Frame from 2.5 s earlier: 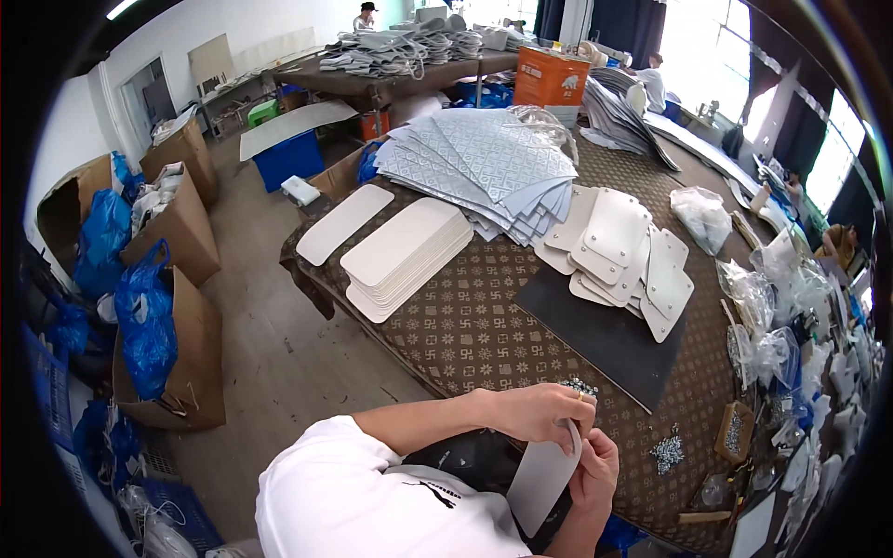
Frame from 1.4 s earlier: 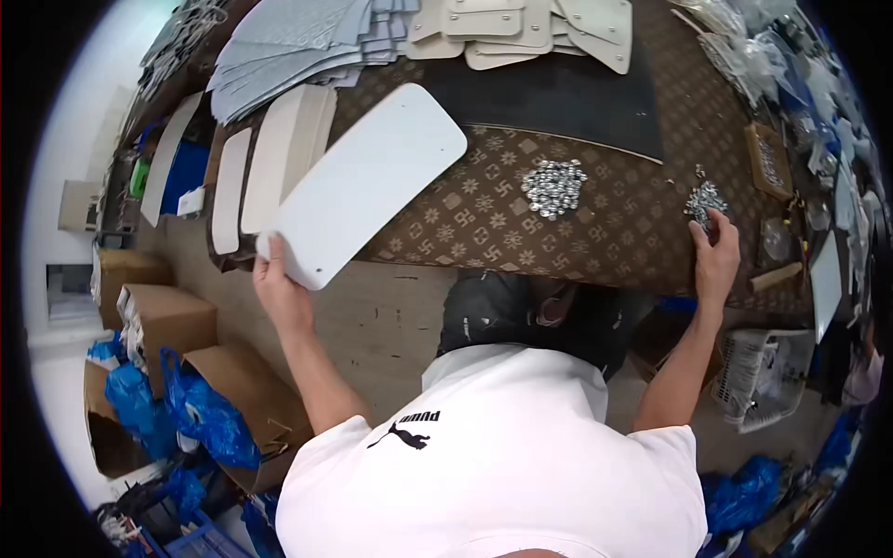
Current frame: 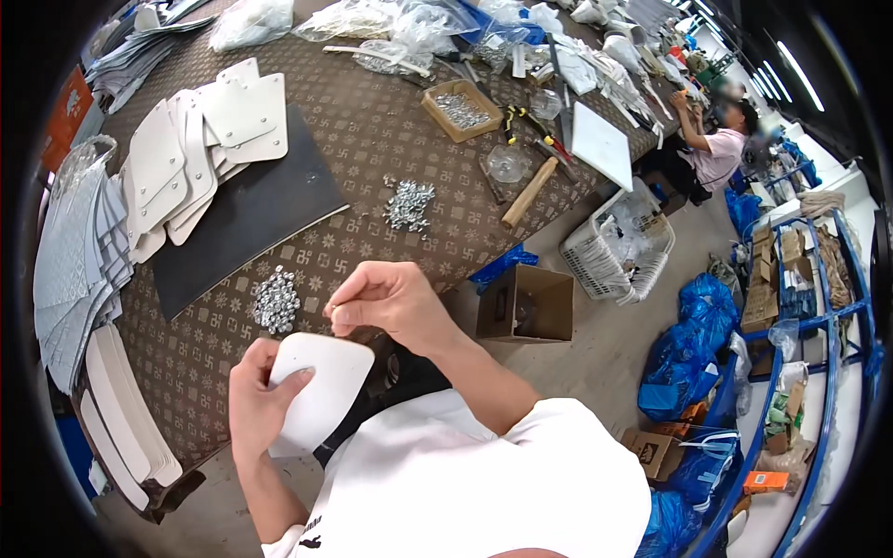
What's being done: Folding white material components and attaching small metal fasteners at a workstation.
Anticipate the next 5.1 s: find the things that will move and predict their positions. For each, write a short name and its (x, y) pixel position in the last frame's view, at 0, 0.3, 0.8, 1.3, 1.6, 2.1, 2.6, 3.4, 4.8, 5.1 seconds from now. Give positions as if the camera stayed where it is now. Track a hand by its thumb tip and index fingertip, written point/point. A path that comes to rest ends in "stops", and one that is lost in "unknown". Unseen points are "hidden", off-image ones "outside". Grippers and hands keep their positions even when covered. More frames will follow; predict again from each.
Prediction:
white rounded rectangular panel: (318, 391) (339, 383) (350, 390) (327, 392) (303, 395) (337, 399) (343, 399) (299, 334) (338, 365) (335, 368)
left hand: (311, 372)/(294, 357) (346, 346)/(332, 328) (346, 356)/(333, 344) (323, 372)/(311, 354) (298, 382)/(285, 375) (323, 399)/(317, 397) (330, 401)/(329, 382) (252, 347)/(229, 325) (318, 345)/(318, 324) (318, 354)/(314, 332)
right hand: (340, 308)/(343, 303) (357, 331)/(361, 320) (348, 344)/(346, 336) (327, 267)/(329, 264) (315, 258)/(316, 247) (332, 377)/(326, 375) (331, 382)/(331, 366) (426, 229)/(433, 221) (332, 322)/(330, 315) (336, 329)/(336, 320)

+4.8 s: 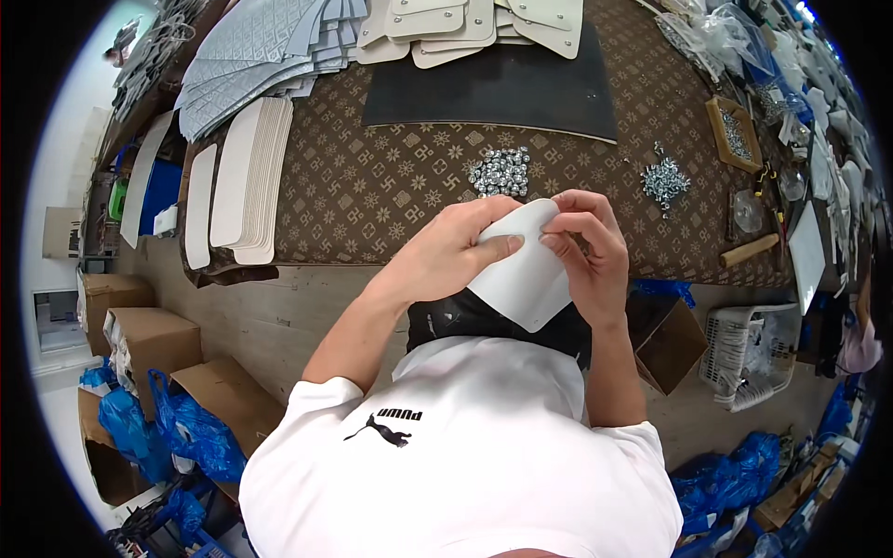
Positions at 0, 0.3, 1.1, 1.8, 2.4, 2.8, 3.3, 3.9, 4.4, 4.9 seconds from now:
white rounded rectangular panel: (523, 272) (517, 272) (475, 274) (529, 258) (548, 276) (552, 277) (359, 149) (315, 205) (310, 176) outside
left hand: (519, 242)/(526, 223) (513, 250)/(518, 227) (443, 234)/(442, 219) (516, 238)/(510, 219) (526, 246)/(520, 224) (543, 245)/(559, 215) (252, 197)/(257, 193) (294, 187)/(279, 174) (313, 104)/(307, 100) (373, 5)/outside
right hand: (545, 231)/(549, 223) (542, 239)/(551, 231) (517, 154)/(512, 150) (523, 221)/(515, 213) (540, 234)/(534, 220) (569, 259)/(552, 250) (661, 192)/(673, 176) (686, 182)/(687, 179) (689, 185)/(690, 179) (678, 188)/(681, 181)

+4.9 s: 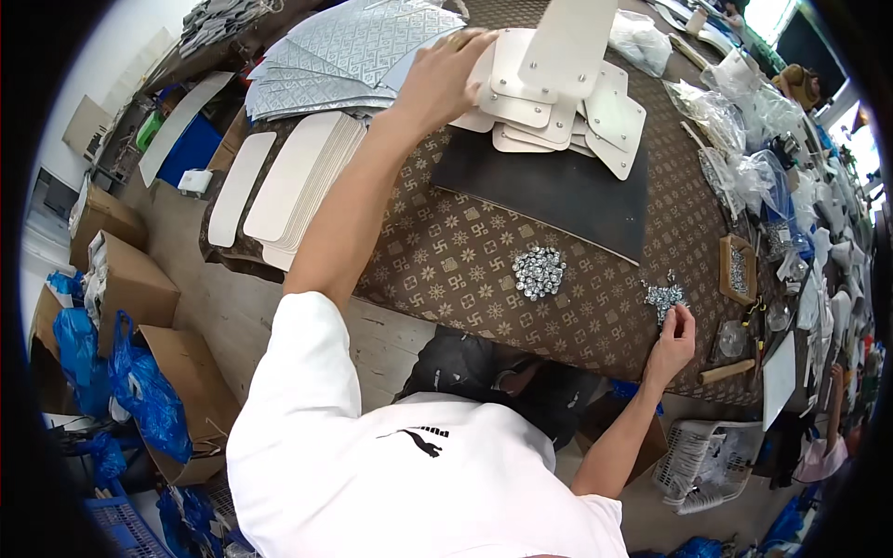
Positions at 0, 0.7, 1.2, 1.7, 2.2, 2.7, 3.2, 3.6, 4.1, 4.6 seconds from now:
white rounded rectangular panel: (290, 173) (312, 136) (485, 355) (514, 360) (495, 353) (508, 384) (505, 394) (495, 342) (487, 333) (525, 344)
left hand: (483, 76)/(489, 36) (310, 120)/(306, 108) (516, 323)/(518, 303) (535, 336)/(535, 319) (508, 342)/(510, 322) (504, 364)/(506, 361) (522, 371)/(530, 361) (496, 313)/(498, 295) (489, 305)/(492, 289) (531, 317)/(533, 305)
right hand: (677, 311)/(681, 305) (683, 317)/(684, 312) (556, 311)/(558, 306) (546, 330)/(553, 323) (571, 263)/(574, 258) (529, 350)/(522, 353) (525, 364)/(522, 365) (665, 335)/(667, 334) (659, 322)/(659, 324) (567, 319)/(572, 314)

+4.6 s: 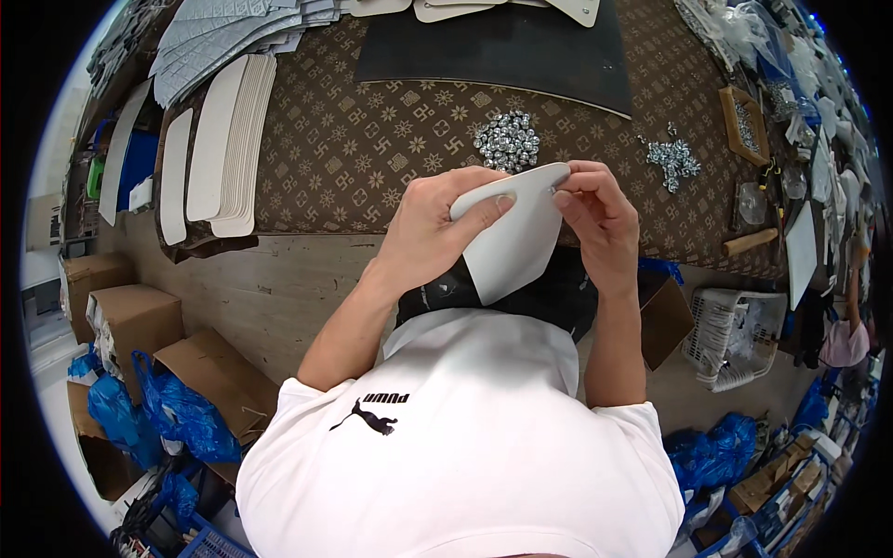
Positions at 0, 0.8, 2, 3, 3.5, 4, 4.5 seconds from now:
white rounded rectangular panel: (512, 234) (507, 245) (549, 260) (326, 164) (319, 175) (377, 256) (481, 278)
left hand: (508, 202)/(509, 185) (513, 214)/(507, 192) (533, 224)/(530, 209) (250, 217)/(227, 218) (333, 121)/(306, 112) (363, 212)/(359, 191) (509, 239)/(507, 216)
right hand: (556, 195)/(561, 188) (555, 151)/(555, 150) (550, 218)/(540, 208) (678, 169)/(680, 170) (671, 175)/(674, 174) (614, 172)/(610, 161) (527, 229)/(529, 224)

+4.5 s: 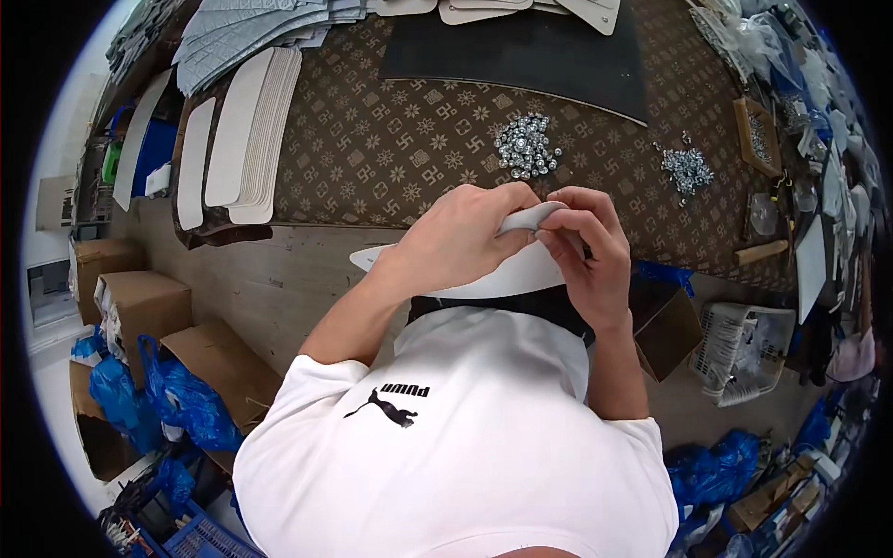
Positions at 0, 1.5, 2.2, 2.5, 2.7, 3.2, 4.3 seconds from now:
white rounded rectangular panel: (500, 275) (512, 286) (544, 285) (569, 273) (525, 208) (451, 234) (516, 258)
left hand: (529, 238)/(528, 216) (505, 259)/(508, 252) (539, 251)/(547, 231) (556, 259)/(558, 242) (504, 198)/(504, 165) (399, 192)/(409, 159) (515, 234)/(522, 220)
right hand: (546, 229)/(549, 224) (523, 243)/(508, 244) (556, 246)/(550, 247) (610, 223)/(610, 230) (683, 215)/(688, 219) (692, 196)/(694, 198) (533, 228)/(538, 222)

